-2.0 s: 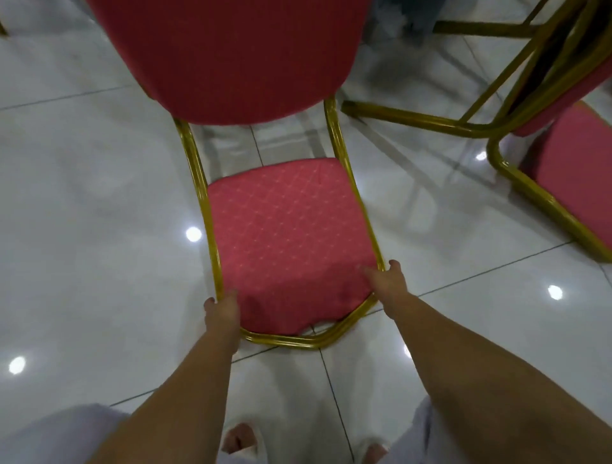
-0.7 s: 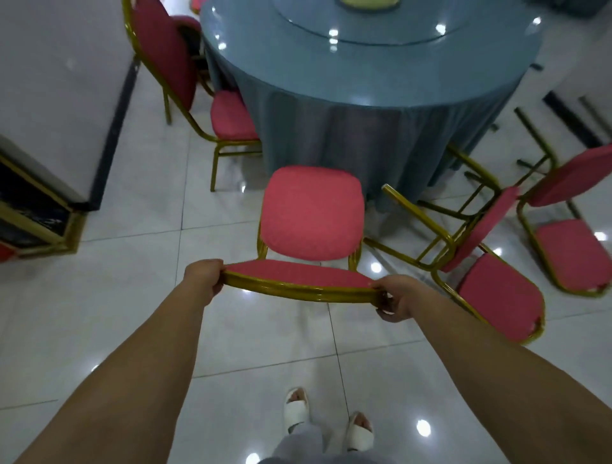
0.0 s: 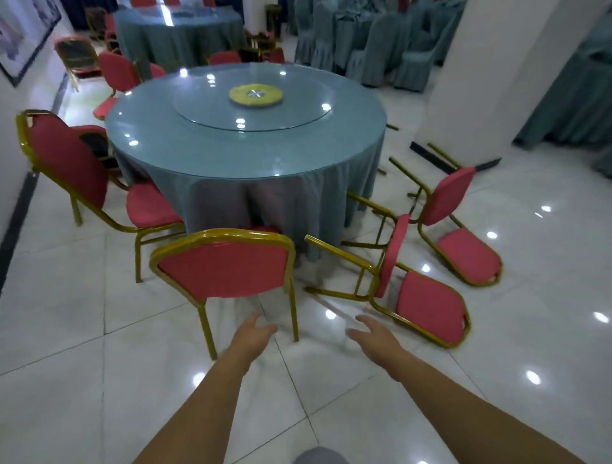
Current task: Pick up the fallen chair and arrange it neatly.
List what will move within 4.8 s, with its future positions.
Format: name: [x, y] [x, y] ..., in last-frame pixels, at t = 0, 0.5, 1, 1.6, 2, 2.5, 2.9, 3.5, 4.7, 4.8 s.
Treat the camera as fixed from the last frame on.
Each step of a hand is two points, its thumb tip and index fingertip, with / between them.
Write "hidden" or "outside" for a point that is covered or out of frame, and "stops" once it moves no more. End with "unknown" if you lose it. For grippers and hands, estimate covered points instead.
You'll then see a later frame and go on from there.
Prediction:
red chair with gold frame: [397, 276] [397, 276] [397, 276] [397, 276] [397, 276] [397, 276] [397, 276] [396, 291] [399, 245] [394, 242]
left hand: [276, 323]/[261, 309] [389, 339]/[371, 323] [484, 320]/[462, 305] [517, 267]/[499, 259] [516, 240]/[504, 240] [564, 275]/[540, 280] [539, 301]/[522, 308] [455, 325]/[445, 340] [510, 267]/[499, 271] [500, 258]/[498, 258]
right hand: [347, 328]/[355, 316] [459, 348]/[464, 341] [570, 341]/[571, 337] [581, 275]/[581, 272] [568, 241]/[562, 239] [570, 235]/[552, 231] [542, 264]/[527, 260] [462, 294]/[455, 285] [514, 218]/[520, 212] [512, 211]/[516, 208]

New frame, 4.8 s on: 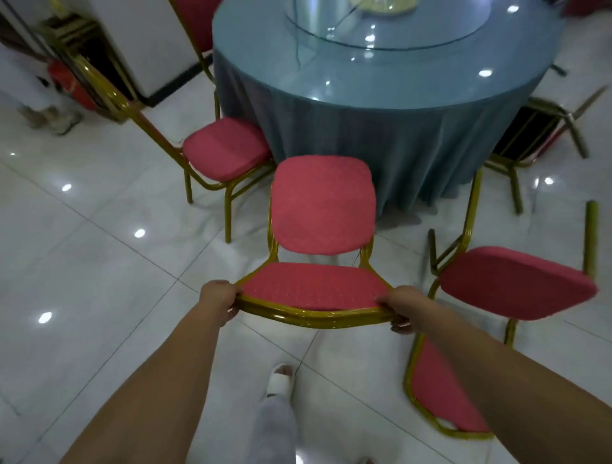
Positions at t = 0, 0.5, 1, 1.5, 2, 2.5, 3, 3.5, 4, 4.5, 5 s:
red chair with gold frame: [320, 234] [322, 217] [330, 207] stops
left hand: [241, 291]/[236, 286] [223, 197]/[225, 197] [310, 286]/[300, 277] [556, 440]/[535, 404] outside outside outside outside outside outside outside
right hand: [375, 301]/[388, 306] [355, 219]/[362, 223] [409, 312]/[427, 309] outside outside outside outside outside outside outside outside/[590, 239]

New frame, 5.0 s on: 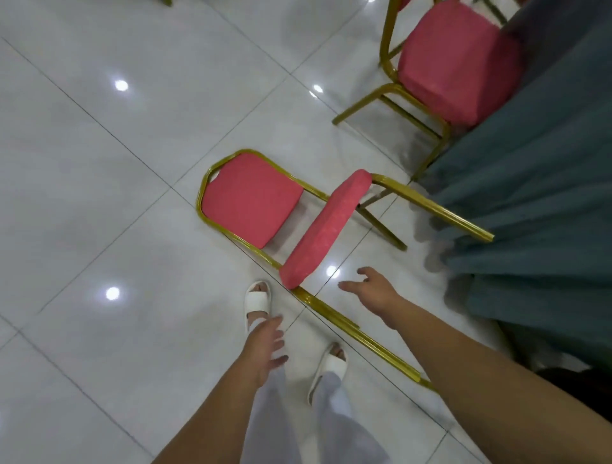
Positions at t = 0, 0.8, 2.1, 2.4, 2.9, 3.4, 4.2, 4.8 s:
red chair with gold frame: [316, 228] [322, 236] [344, 207] [411, 230] stops
left hand: [285, 316]/[280, 326] [292, 253]/[302, 280] [434, 303]/[409, 277] [484, 347]/[463, 312] [570, 433]/[559, 399] outside outside outside
right hand: [338, 281]/[356, 269] [304, 237]/[316, 233] [495, 282]/[497, 267] [576, 386]/[568, 361] outside outside outside outside

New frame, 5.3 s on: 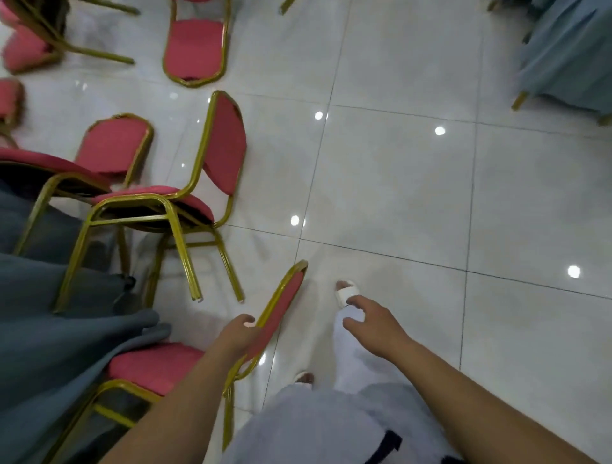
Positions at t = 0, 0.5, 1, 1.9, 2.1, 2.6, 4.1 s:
red chair with gold frame: [177, 368] [180, 376] [169, 381] [168, 392] [175, 396] outside outside
left hand: [264, 328]/[256, 319] [303, 273]/[291, 268] [292, 274]/[291, 275] [253, 326]/[249, 301] [228, 423]/[227, 394] outside [199, 255]/[168, 245]
right hand: [344, 321]/[346, 301] [356, 255]/[353, 248] [358, 257]/[361, 257] [293, 257]/[257, 228] [263, 280]/[250, 279] outside [253, 187]/[246, 175]

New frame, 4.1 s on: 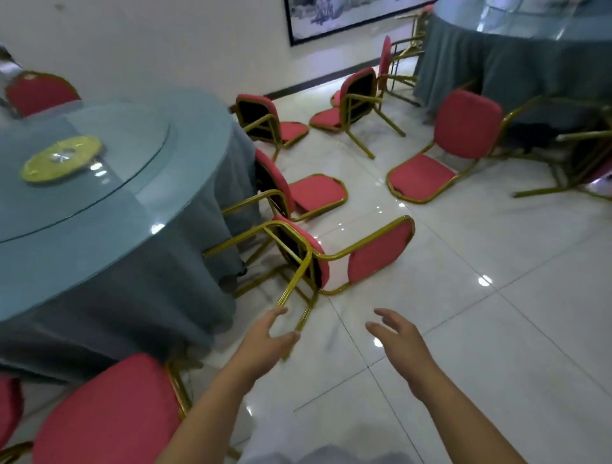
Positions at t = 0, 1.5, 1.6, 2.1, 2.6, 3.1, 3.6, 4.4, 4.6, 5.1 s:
red chair with gold frame: [313, 256] [313, 256] [313, 256] [307, 243] [308, 248] [300, 242] [308, 224] [292, 250] [282, 261] [277, 269]
left hand: [299, 329]/[290, 303] [413, 188]/[402, 188] [417, 190]/[402, 192] [415, 216]/[405, 214] [407, 220]/[404, 222] [401, 204]/[402, 204] [389, 156]/[396, 147] [334, 225]/[335, 206] [317, 254]/[321, 238] [328, 235]/[306, 238]
right hand: [367, 323]/[371, 308] [486, 179]/[487, 181] [483, 184]/[486, 188] [469, 226]/[471, 229] [471, 219]/[473, 222] [465, 188]/[466, 191] [426, 144]/[417, 123] [382, 166]/[379, 170] [360, 181]/[357, 186] [340, 208]/[317, 200]

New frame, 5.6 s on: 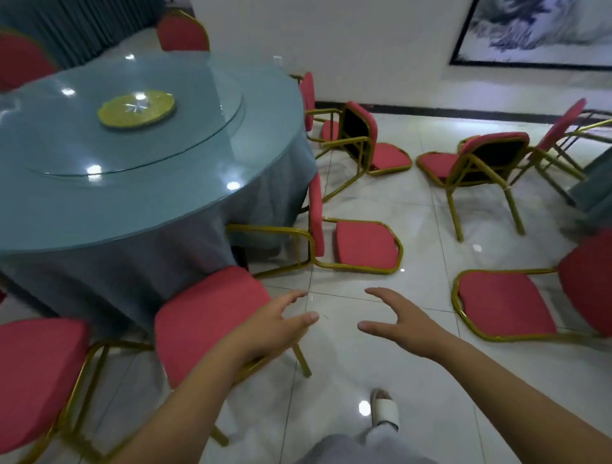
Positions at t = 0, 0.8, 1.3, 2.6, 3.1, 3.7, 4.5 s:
red chair with gold frame: [323, 234] [323, 234] [323, 234] [323, 234] [345, 240] [334, 248] [363, 218]
left hand: [318, 310]/[309, 287] [361, 220]/[344, 211] [325, 179]/[314, 181] [358, 185]/[358, 187] [355, 188]/[353, 185] [350, 198]/[339, 195] [379, 159]/[367, 160]
right hand: [359, 324]/[365, 287] [425, 223]/[426, 212] [350, 181]/[362, 182] [378, 214]/[385, 224] [366, 231]/[364, 244] [361, 234]/[349, 243] [390, 210]/[389, 224]

